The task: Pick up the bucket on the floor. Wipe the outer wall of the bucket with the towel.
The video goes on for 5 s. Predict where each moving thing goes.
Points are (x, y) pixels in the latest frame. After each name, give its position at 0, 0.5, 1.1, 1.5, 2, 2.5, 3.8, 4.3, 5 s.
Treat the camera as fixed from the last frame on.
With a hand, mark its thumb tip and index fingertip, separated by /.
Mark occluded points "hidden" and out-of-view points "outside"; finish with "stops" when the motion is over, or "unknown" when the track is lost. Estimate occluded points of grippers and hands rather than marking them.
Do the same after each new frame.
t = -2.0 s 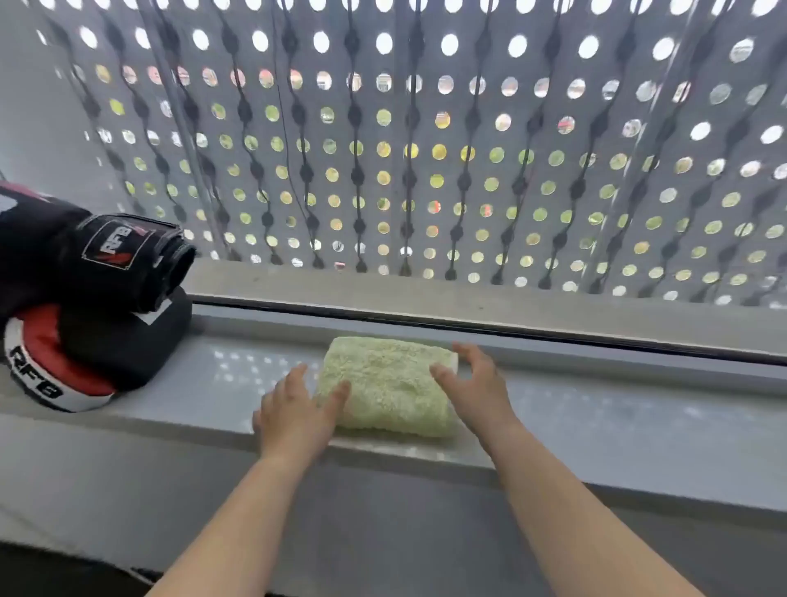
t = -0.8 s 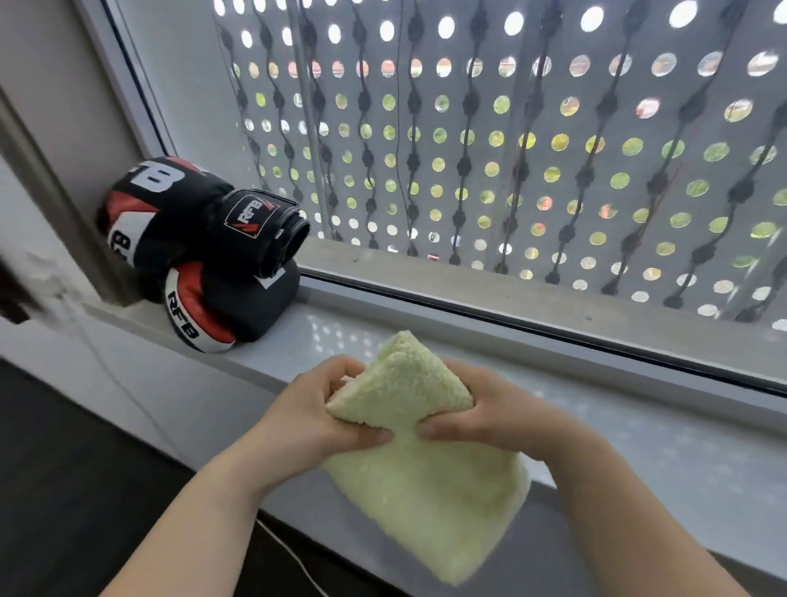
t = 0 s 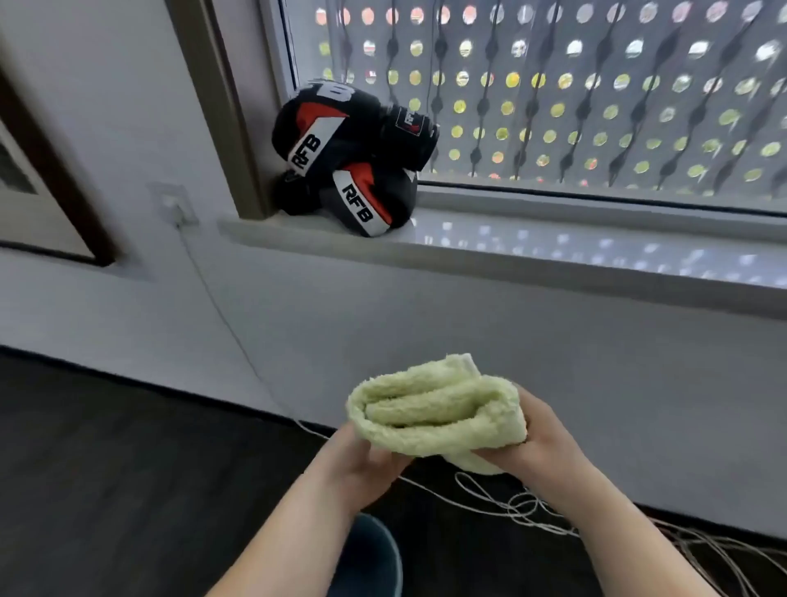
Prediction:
light green towel: (437, 412) (521, 526) outside outside outside outside (372, 573) (322, 577) (314, 589)
blue plastic bucket: (365, 564) (365, 564) (365, 564) (365, 564) (365, 564) outside (304, 594) (289, 596) (293, 596)
left hand: (415, 400)/(433, 395) (466, 534)/(507, 509) outside outside outside outside (307, 596)/(309, 576) (289, 595)/(293, 581) (290, 594)/(293, 587)
right hand: (455, 448)/(457, 411) (557, 510)/(549, 508) outside outside outside outside (367, 578)/(382, 550) (312, 585)/(321, 555) outside/(309, 570)

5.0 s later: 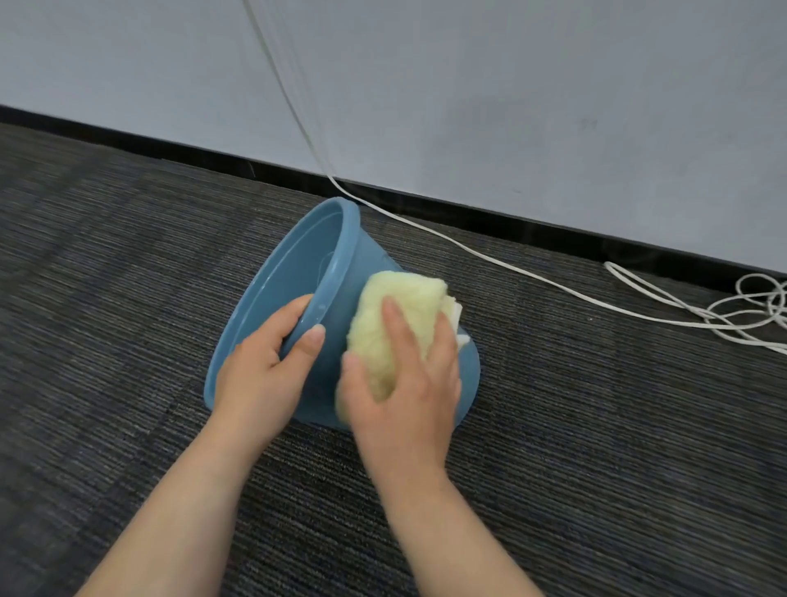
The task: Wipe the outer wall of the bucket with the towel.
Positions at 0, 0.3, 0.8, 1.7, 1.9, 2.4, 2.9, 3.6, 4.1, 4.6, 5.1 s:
light green towel: (391, 332) (397, 339) (436, 351) (415, 387) (332, 356) (392, 366) (392, 369) (436, 379) (447, 407) (381, 381) (434, 397)
blue plastic bucket: (338, 326) (339, 326) (328, 338) (330, 338) (329, 339) (334, 341) (341, 340) (335, 347) (352, 358) (371, 390) (352, 413)
left hand: (328, 325)/(339, 300) (326, 325)/(332, 297) (302, 328)/(308, 304) (291, 323)/(303, 298) (299, 322)/(310, 298) (333, 334)/(340, 295) (308, 339)/(312, 313) (286, 346)/(295, 319) (306, 287)/(316, 287) (321, 384)/(346, 374) (302, 338)/(343, 340)
right hand: (339, 353)/(379, 289) (343, 345)/(445, 280) (422, 345)/(474, 299) (389, 394)/(457, 345) (294, 383)/(371, 304) (366, 384)/(435, 319) (373, 390)/(431, 318) (424, 386)/(474, 333) (437, 411)/(472, 353) (340, 400)/(428, 315) (428, 396)/(479, 348)

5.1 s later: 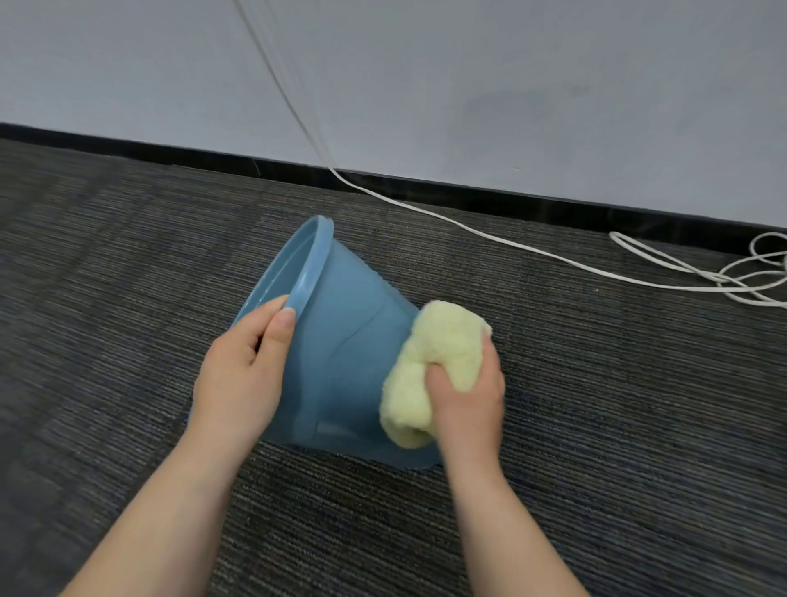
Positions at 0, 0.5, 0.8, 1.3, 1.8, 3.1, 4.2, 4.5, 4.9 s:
light green towel: (430, 363) (428, 379) (394, 390) (424, 378) (413, 351) (404, 415) (415, 380) (445, 415) (457, 369)
blue plastic bucket: (330, 354) (332, 354) (342, 351) (325, 353) (317, 354) (313, 372) (305, 395) (303, 393) (312, 307)
left hand: (293, 304)/(329, 302) (286, 303)/(317, 305) (286, 301)/(316, 305) (322, 301)/(355, 308) (341, 312)/(366, 315) (318, 297)/(337, 305) (339, 342)/(353, 350) (326, 340)/(337, 347) (341, 345)/(350, 309)
right hand: (424, 362)/(472, 315) (417, 383)/(470, 333) (367, 414)/(427, 338) (408, 388)/(461, 330) (407, 355)/(455, 298) (391, 433)/(444, 373) (414, 371)/(453, 324) (449, 401)/(476, 368) (458, 370)/(494, 331)

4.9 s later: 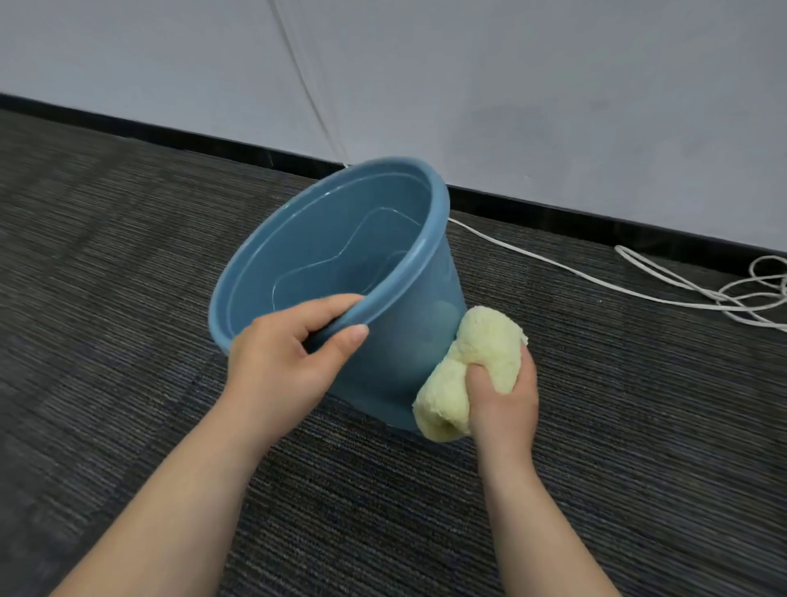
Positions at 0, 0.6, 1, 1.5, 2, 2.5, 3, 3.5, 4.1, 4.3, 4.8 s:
light green towel: (470, 367) (428, 364) (442, 379) (454, 397) (378, 377) (333, 348) (371, 346) (395, 365) (427, 393) (424, 398) (453, 410)
blue plastic bucket: (350, 293) (337, 311) (326, 324) (330, 325) (323, 332) (312, 345) (297, 353) (306, 358) (309, 365) (308, 367) (320, 374)
left hand: (376, 331)/(386, 298) (327, 342)/(326, 322) (296, 308)/(301, 280) (290, 319)/(298, 279) (281, 299)/(287, 306) (279, 336)/(304, 315) (292, 361)/(320, 340) (279, 365)/(305, 356) (269, 353)/(293, 354) (272, 354)/(282, 352) (271, 306)/(295, 288)
right hand: (471, 367)/(507, 332) (418, 371)/(466, 319) (441, 380)/(478, 342) (451, 395)/(486, 361) (356, 407)/(398, 323) (322, 369)/(365, 282) (368, 338)/(400, 277) (391, 368)/(428, 309) (423, 396)/(463, 346) (415, 407)/(455, 351) (452, 413)/(488, 369)

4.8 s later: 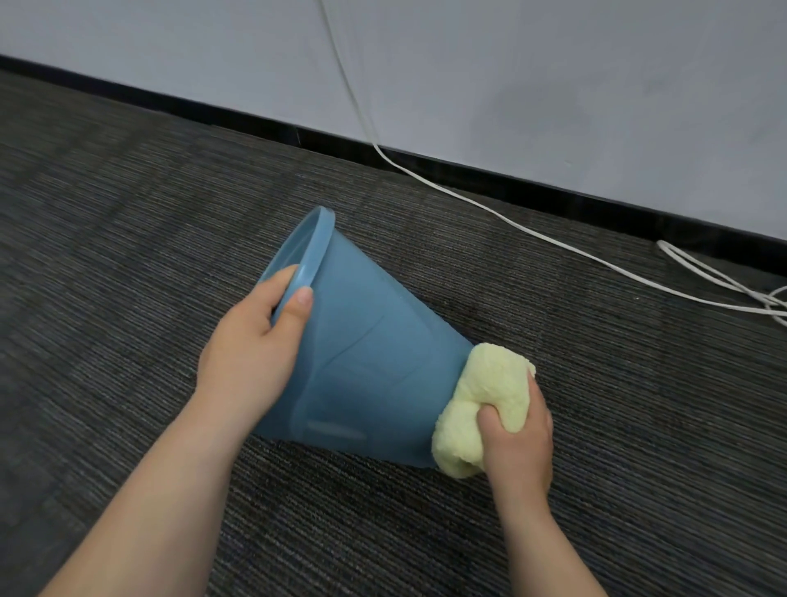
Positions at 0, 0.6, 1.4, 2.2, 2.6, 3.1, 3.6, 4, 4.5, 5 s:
light green towel: (482, 402) (477, 388) (359, 359) (442, 372) (462, 356) (451, 361) (463, 364) (479, 377) (465, 372) (352, 361)
blue plastic bucket: (357, 357) (347, 361) (336, 374) (343, 378) (362, 312) (363, 315) (354, 316) (353, 323) (346, 341) (352, 336)
left hand: (309, 284)/(334, 267) (289, 309)/(310, 285) (297, 301)/(307, 304) (336, 321)/(353, 322) (372, 342)/(381, 323) (341, 343)/(361, 328) (312, 345)/(327, 316) (295, 355)/(304, 337) (273, 278)/(283, 256) (289, 289)/(313, 271)
right hand: (481, 405)/(521, 363) (476, 387)/(515, 343) (341, 378)/(395, 283) (448, 355)/(484, 308) (462, 359)/(505, 305) (447, 373)/(488, 313) (462, 365)/(503, 321) (480, 378)/(519, 342) (460, 374)/(503, 327) (335, 377)/(364, 284)

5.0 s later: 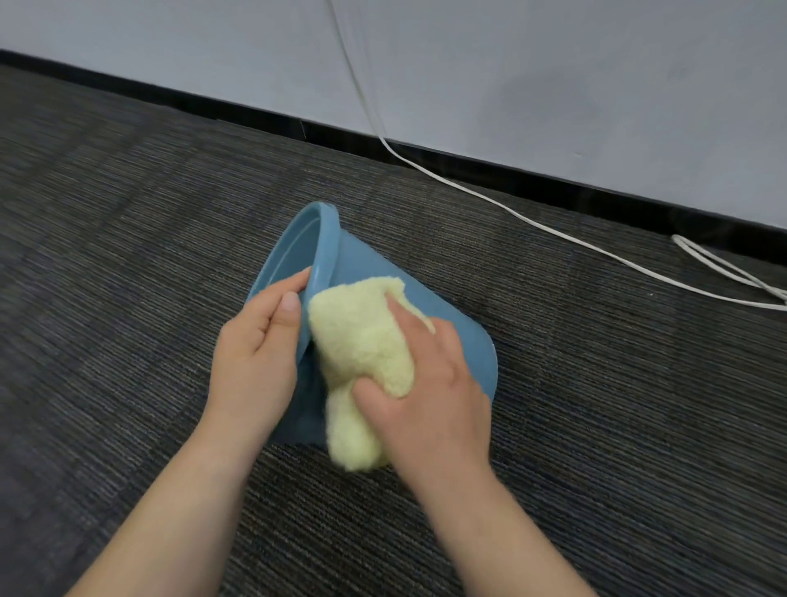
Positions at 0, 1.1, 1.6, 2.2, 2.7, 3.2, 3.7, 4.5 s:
light green towel: (363, 361) (412, 324) (379, 359) (485, 377) (476, 375) (472, 397) (486, 398) (448, 344)
blue plastic bucket: (363, 335) (345, 337) (367, 332) (364, 341) (344, 349) (330, 363) (361, 314) (367, 307)
left hand: (298, 287)/(322, 268) (313, 300)/(314, 274) (309, 295)/(318, 268) (290, 302)/(295, 262) (255, 308)/(266, 275) (258, 265)/(261, 258) (291, 262)/(297, 228) (367, 285)/(387, 256)
right hand: (346, 378)/(375, 281) (407, 301)/(423, 248) (342, 386)/(398, 286) (475, 380)/(524, 337) (466, 378)/(510, 324) (459, 410)/(500, 348) (474, 411)/(520, 349) (436, 351)/(488, 281)

